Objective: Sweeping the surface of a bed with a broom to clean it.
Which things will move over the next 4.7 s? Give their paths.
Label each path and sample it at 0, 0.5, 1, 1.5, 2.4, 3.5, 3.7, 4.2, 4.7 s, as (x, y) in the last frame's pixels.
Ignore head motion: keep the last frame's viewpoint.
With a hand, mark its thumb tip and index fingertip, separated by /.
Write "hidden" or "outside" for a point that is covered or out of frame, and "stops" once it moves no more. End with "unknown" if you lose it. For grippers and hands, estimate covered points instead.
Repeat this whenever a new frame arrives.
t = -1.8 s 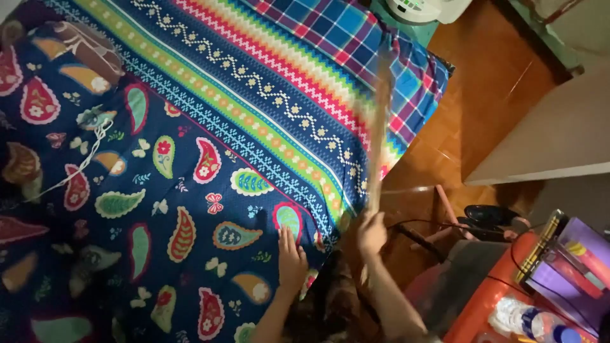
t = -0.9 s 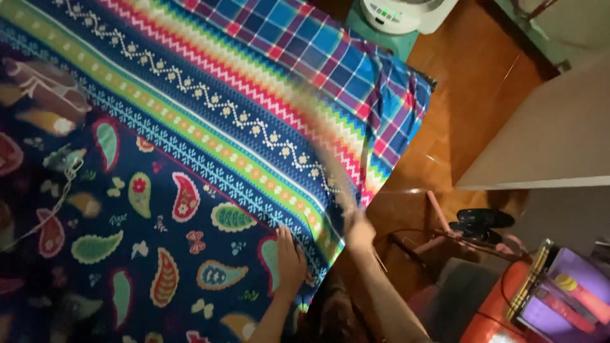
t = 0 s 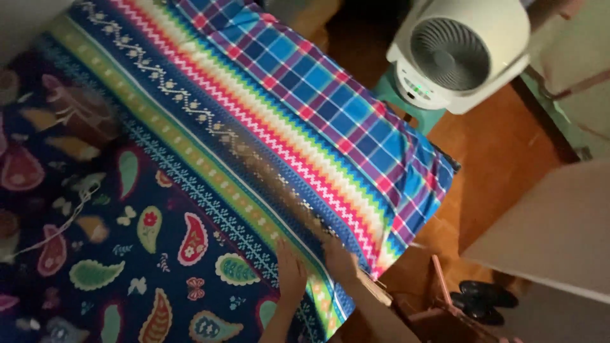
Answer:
stick broom: (291, 205) (349, 135) (226, 248) (333, 105) (337, 158) (262, 287) (339, 261) (381, 255) (356, 290)
left hand: (297, 257)/(286, 239) (277, 253)/(260, 238) (266, 245)/(246, 234) (264, 258)/(244, 248) (280, 254)/(265, 239) (283, 311)/(270, 292) (273, 320)/(268, 299) (296, 329)/(286, 305) outside/(283, 330)
right hand: (326, 245)/(327, 242) (363, 168)/(366, 176) (271, 237)/(270, 228) (332, 134)/(336, 141) (350, 202)/(356, 204) (306, 318)/(312, 314) (362, 302)/(365, 297) (363, 308)/(364, 316) outside

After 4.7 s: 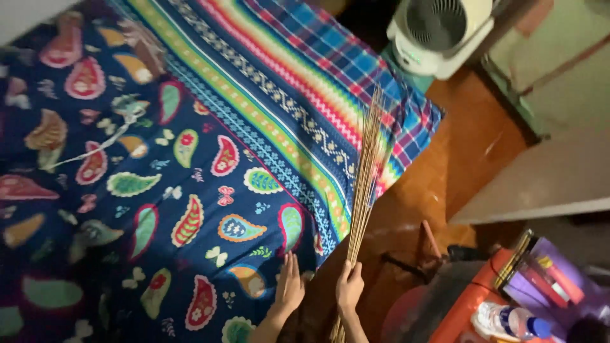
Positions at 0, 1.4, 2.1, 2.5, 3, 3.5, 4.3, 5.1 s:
stick broom: (362, 205) (49, 253) outside (24, 249) (31, 228) outside (78, 228) (275, 66)
blue paisley bolster pillow: (33, 305) (33, 305) (33, 305) (64, 322) (26, 340) outside (211, 325) (294, 192)
left hand: (302, 275)/(295, 252) outside (103, 306)/(71, 308) (92, 291)/(70, 290) (27, 317)/(31, 314) outside (203, 295)/(210, 298) (303, 155)/(304, 160)
right hand: (349, 261)/(347, 271) (151, 292)/(164, 288) (100, 291)/(118, 293) (120, 288)/(133, 287) (139, 279)/(142, 276) (71, 279)/(50, 266) (268, 240)/(261, 234) (359, 157)/(359, 152)

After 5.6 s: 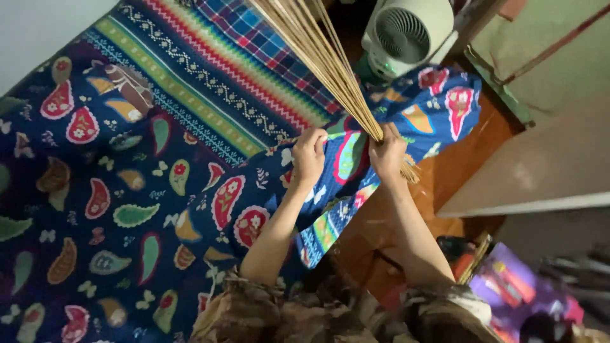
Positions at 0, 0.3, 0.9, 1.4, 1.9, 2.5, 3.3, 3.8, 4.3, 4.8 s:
stick broom: (334, 71) (357, 59) (331, 99) (282, 148) (253, 204) (342, 180) (309, 195) (222, 235) (242, 227) (322, 194)
blue paisley bolster pillow: (319, 171) (331, 157) (332, 165) (333, 170) (337, 169) (326, 180) (327, 181) stops
left hand: (325, 133)/(328, 136) (339, 122)/(345, 123) (328, 155)/(331, 154) (239, 220)/(226, 216) (231, 224)/(231, 233) (202, 237)/(209, 244) (210, 242)/(214, 247) (221, 237)/(221, 243) (216, 239)/(220, 245) (214, 242)/(216, 249)
right hand: (375, 130)/(372, 130) (381, 125)/(384, 125) (373, 155)/(376, 153) (318, 207)/(330, 200) (289, 257)/(293, 244) (349, 231)/(356, 230) (326, 250)/(332, 237) (267, 265)/(272, 256) (280, 265)/(285, 259) (330, 237)/(336, 234)

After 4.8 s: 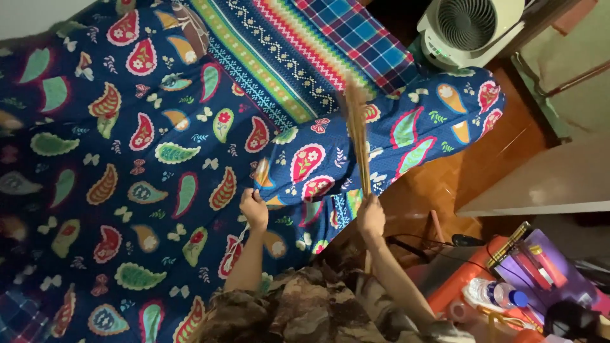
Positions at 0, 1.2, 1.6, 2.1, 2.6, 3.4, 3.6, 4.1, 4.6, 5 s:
stick broom: (361, 157) (306, 161) (283, 168) (398, 151) (383, 152) (424, 139) (353, 145) (390, 137) (443, 140) (369, 149)
left hand: (254, 184)/(253, 192) (253, 185)/(253, 189) (252, 187)/(253, 191) (253, 183)/(252, 189) (242, 183)/(244, 187) (342, 168)/(339, 152) (345, 168)/(343, 153) (335, 172)/(331, 154) (339, 174)/(335, 155) (349, 175)/(345, 151)
right hand: (363, 199)/(368, 198) (342, 208)/(347, 203) (317, 217)/(320, 211) (382, 196)/(385, 201) (387, 195)/(394, 201) (407, 186)/(414, 187) (371, 193)/(375, 192) (396, 180)/(400, 185) (434, 178)/(437, 183) (407, 193)/(413, 196)

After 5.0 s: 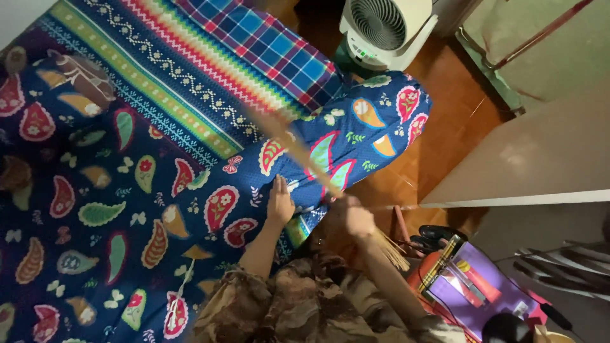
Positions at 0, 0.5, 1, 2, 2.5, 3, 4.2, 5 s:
stick broom: (310, 167) (329, 155) (415, 141) (338, 151) (370, 136) (421, 160) (330, 151) (316, 156)
left hand: (291, 199)/(283, 175) (295, 192)/(283, 171) (305, 192)/(300, 169) (304, 190)/(299, 171) stops
right hand: (353, 207)/(362, 208) (349, 199)/(356, 197) (398, 179)/(400, 180) (356, 194)/(362, 195) (371, 184)/(379, 184) (409, 192)/(407, 192) (352, 198)/(359, 192) (343, 201)/(349, 196)

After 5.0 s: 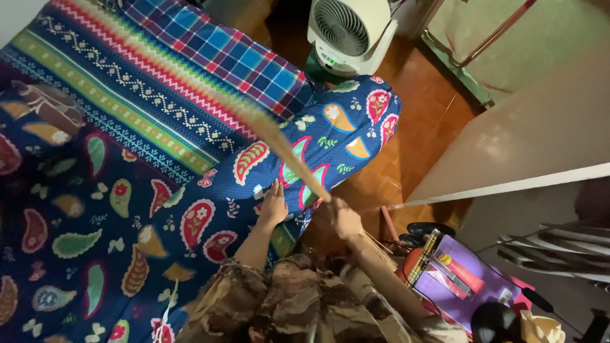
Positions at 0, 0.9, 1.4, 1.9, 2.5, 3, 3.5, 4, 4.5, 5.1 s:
stick broom: (297, 167) (315, 163) (368, 153) (368, 152) (342, 154) (327, 156) (346, 156) (209, 243) (266, 209) (271, 204)
left hand: (285, 202)/(281, 181) (284, 203)/(281, 182) (283, 205)/(278, 183) (282, 204)/(278, 184) (283, 206)/(278, 185) (281, 209)/(275, 187) (235, 225)/(221, 207) (194, 261)/(175, 248) (196, 263)/(178, 246) (192, 253)/(179, 243)
right hand: (328, 209)/(334, 203) (342, 204)/(348, 198) (363, 191)/(367, 191) (368, 191)/(370, 191) (358, 204)/(365, 200) (344, 197)/(349, 196) (343, 198)/(348, 198) (253, 264)/(259, 257) (278, 269)/(285, 256) (277, 248)/(285, 246)

